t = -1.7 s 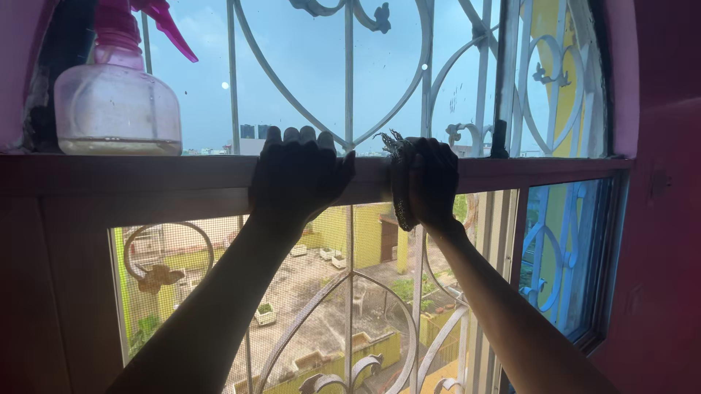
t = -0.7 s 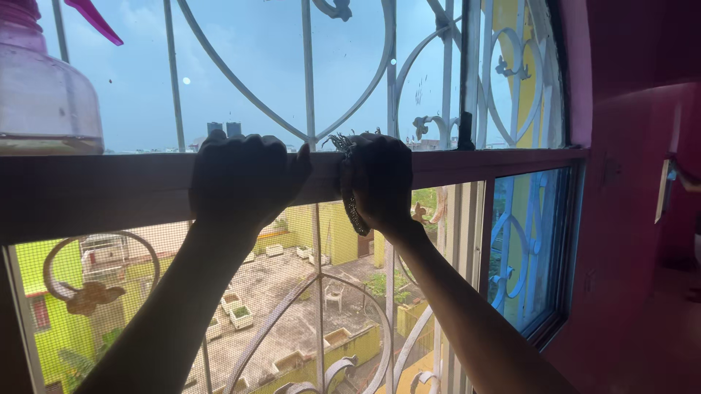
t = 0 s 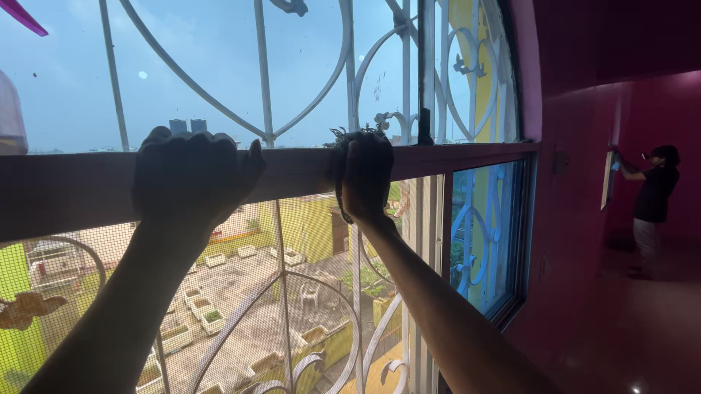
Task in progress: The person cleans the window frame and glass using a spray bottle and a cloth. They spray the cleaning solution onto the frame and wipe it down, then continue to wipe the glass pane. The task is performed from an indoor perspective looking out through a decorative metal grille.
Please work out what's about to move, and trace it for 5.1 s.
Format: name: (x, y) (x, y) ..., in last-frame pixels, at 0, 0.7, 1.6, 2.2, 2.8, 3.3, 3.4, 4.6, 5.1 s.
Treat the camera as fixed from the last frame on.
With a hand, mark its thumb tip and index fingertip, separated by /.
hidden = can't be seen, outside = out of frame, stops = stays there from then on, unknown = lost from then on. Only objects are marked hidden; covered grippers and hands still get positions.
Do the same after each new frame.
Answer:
dark frayed mesh cloth: (347, 170) (306, 177) (309, 181) (317, 181) (334, 176) (281, 188) (283, 187) (383, 178) (428, 172)
left hand: (255, 150)/(216, 175) (253, 152)/(218, 175) (254, 150)/(223, 167) (249, 153)/(213, 178) (246, 148)/(216, 182) (250, 147)/(211, 182) (249, 143)/(213, 177) (250, 144)/(219, 175) (234, 149)/(205, 175)
right hand: (353, 144)/(349, 145) (301, 158)/(300, 132) (305, 164)/(309, 136) (315, 163)/(317, 136) (325, 162)/(334, 148) (267, 169)/(278, 148) (276, 165)/(283, 149) (382, 163)/(384, 148) (430, 158)/(437, 141)

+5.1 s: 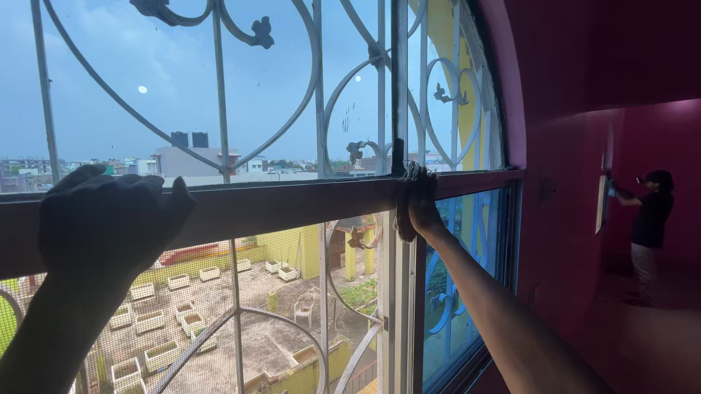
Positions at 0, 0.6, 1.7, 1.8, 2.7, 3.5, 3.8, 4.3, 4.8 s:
dark frayed mesh cloth: (409, 197) (380, 203) (229, 214) (239, 215) (294, 211) (294, 214) (307, 212) (323, 208) (332, 207)
left hand: (180, 186)/(149, 214) (176, 181)/(144, 214) (182, 201)/(149, 211) (187, 196)/(153, 213) (149, 185)/(123, 228) (121, 186)/(101, 224) (111, 183)/(93, 218) (121, 182)/(104, 210) (114, 183)/(97, 204)
right hand: (409, 182)/(418, 165) (379, 193)/(408, 177) (173, 214)/(185, 198) (189, 210)/(202, 198) (281, 198)/(288, 190) (289, 203)/(293, 177) (306, 202)/(309, 176) (319, 197)/(326, 174) (328, 197)/(338, 171)

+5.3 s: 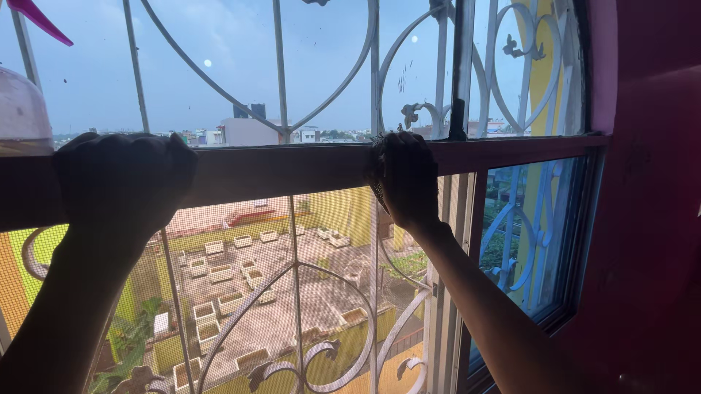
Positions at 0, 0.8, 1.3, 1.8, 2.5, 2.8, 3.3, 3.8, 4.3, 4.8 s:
clear spray bottle with pink trigger: (15, 93) (15, 93) (15, 93) (15, 93) (15, 93) (15, 93) (15, 93) (11, 73) (24, 65) (185, 164)
dark frayed mesh cloth: (381, 173) (398, 172) (412, 171) (424, 168) (430, 169) (411, 168) (342, 170) (315, 182) (318, 185) (344, 165)
left hand: (164, 142)/(153, 153) (154, 144)/(143, 144) (151, 143)/(140, 137) (149, 144)/(138, 131) (152, 145)/(141, 121) (168, 143)/(159, 116) (111, 85)/(55, 50) (36, 38)/(4, 39) outside (186, 81)/(188, 99)
right hand: (375, 164)/(390, 135) (400, 159)/(406, 140) (412, 158)/(422, 137) (425, 155)/(431, 136) (428, 158)/(434, 141) (404, 161)/(414, 138) (325, 165)/(333, 149) (301, 172)/(309, 153) (299, 174)/(307, 148) (353, 197)/(333, 141)

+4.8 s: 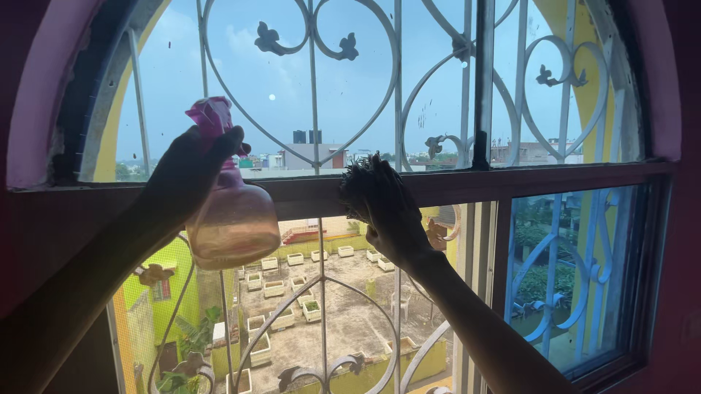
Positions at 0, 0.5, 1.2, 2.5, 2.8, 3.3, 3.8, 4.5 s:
clear spray bottle with pink trigger: (228, 195) (327, 249) (414, 265) (451, 277) (471, 267) (490, 255) (459, 199) (334, 132)
dark frayed mesh cloth: (367, 192) (444, 183) (480, 193) (488, 193) (496, 191) (523, 204) (516, 202) (457, 192)
left hand: (236, 132)/(239, 143) (346, 196)/(337, 197) (443, 224)/(429, 237) (479, 245)/(452, 234) (492, 239)/(476, 234) (503, 232)/(478, 214) (477, 159)/(462, 177) (351, 81)/(346, 88)
right hand: (377, 220)/(355, 172) (451, 208)/(428, 169) (489, 210)/(476, 164) (492, 211)/(489, 166) (503, 206)/(500, 168) (521, 206)/(522, 174) (517, 208)/(514, 171) (446, 191)/(461, 160)

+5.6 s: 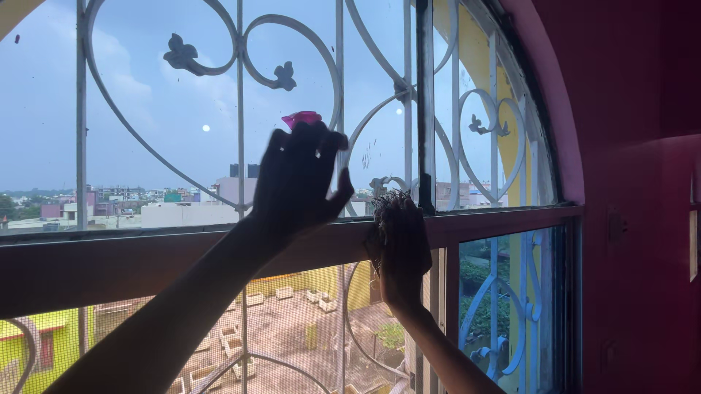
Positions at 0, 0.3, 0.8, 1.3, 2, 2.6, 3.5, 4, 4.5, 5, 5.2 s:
dark frayed mesh cloth: (392, 228) (406, 225) (417, 229) (445, 239) (419, 248) (376, 266) (438, 248) (432, 251) (359, 273) (402, 233) (382, 251)
left hand: (344, 175)/(337, 149) (391, 233)/(382, 214) (375, 234)/(377, 228) (373, 225)/(373, 227) (380, 224)/(380, 217) (386, 231)/(378, 225) (384, 225)/(376, 226) (389, 221)/(376, 231) (411, 231)/(374, 218) (402, 210)/(377, 218) (392, 223)/(383, 205)
right hand: (383, 232)/(390, 203) (397, 229)/(404, 203) (421, 237)/(424, 208) (447, 233)/(451, 208) (416, 258)/(437, 232) (384, 272)/(384, 247) (437, 265)/(445, 242) (430, 267)/(436, 248) (367, 286)/(367, 254) (409, 239)/(421, 214) (388, 238)/(400, 211)

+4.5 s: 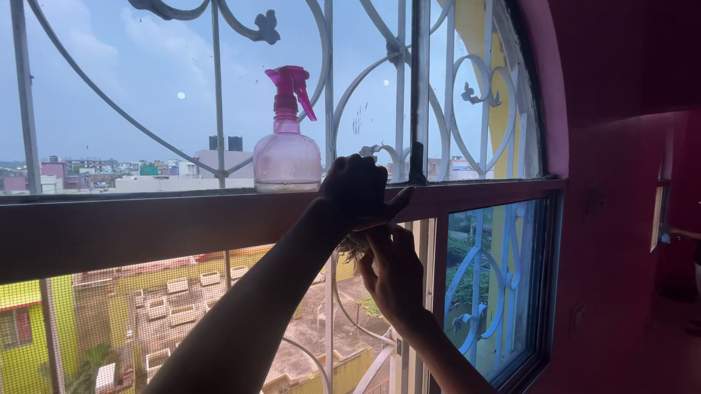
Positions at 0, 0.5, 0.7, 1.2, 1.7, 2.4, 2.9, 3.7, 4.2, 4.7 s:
dark frayed mesh cloth: (357, 241) (401, 201) (381, 218) (388, 219) (415, 203) (418, 202) (423, 199) (438, 246) (437, 291) (433, 311)
left hand: (411, 197)/(372, 185) (402, 176)/(375, 185) (391, 189)/(381, 172) (397, 181)/(377, 146) (386, 187)/(379, 180) (377, 196)/(370, 193) (378, 195)/(367, 195) (379, 191)/(367, 188) (376, 191)/(364, 182) (380, 193)/(378, 164)
right hand: (365, 254)/(366, 221) (408, 206)/(421, 180) (388, 205)/(400, 176) (396, 190)/(395, 188) (408, 189)/(420, 184) (410, 191)/(425, 188) (419, 189)/(429, 187) (445, 235)/(452, 207) (434, 292)/(456, 264) (432, 310)/(453, 283)

